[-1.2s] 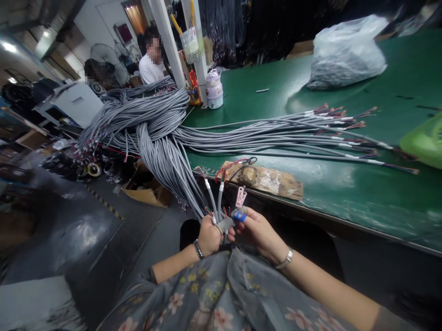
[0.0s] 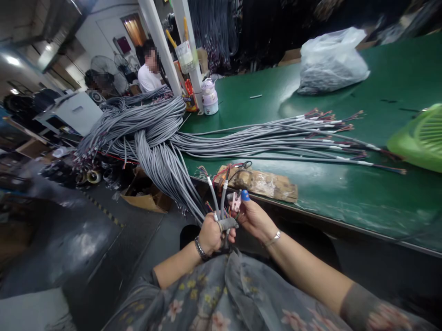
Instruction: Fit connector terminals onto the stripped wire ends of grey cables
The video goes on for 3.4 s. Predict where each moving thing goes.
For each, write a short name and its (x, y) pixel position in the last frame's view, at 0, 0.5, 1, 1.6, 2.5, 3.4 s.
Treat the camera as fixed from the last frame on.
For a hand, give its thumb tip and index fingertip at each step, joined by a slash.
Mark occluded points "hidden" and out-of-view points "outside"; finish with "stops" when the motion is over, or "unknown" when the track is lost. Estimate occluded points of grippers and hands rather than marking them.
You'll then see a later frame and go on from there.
right hand: (241, 190)/(231, 199) (241, 193)/(232, 199) (239, 189)/(232, 197) (241, 190)/(233, 199) (236, 220)/(238, 224) (239, 192)/(230, 198)

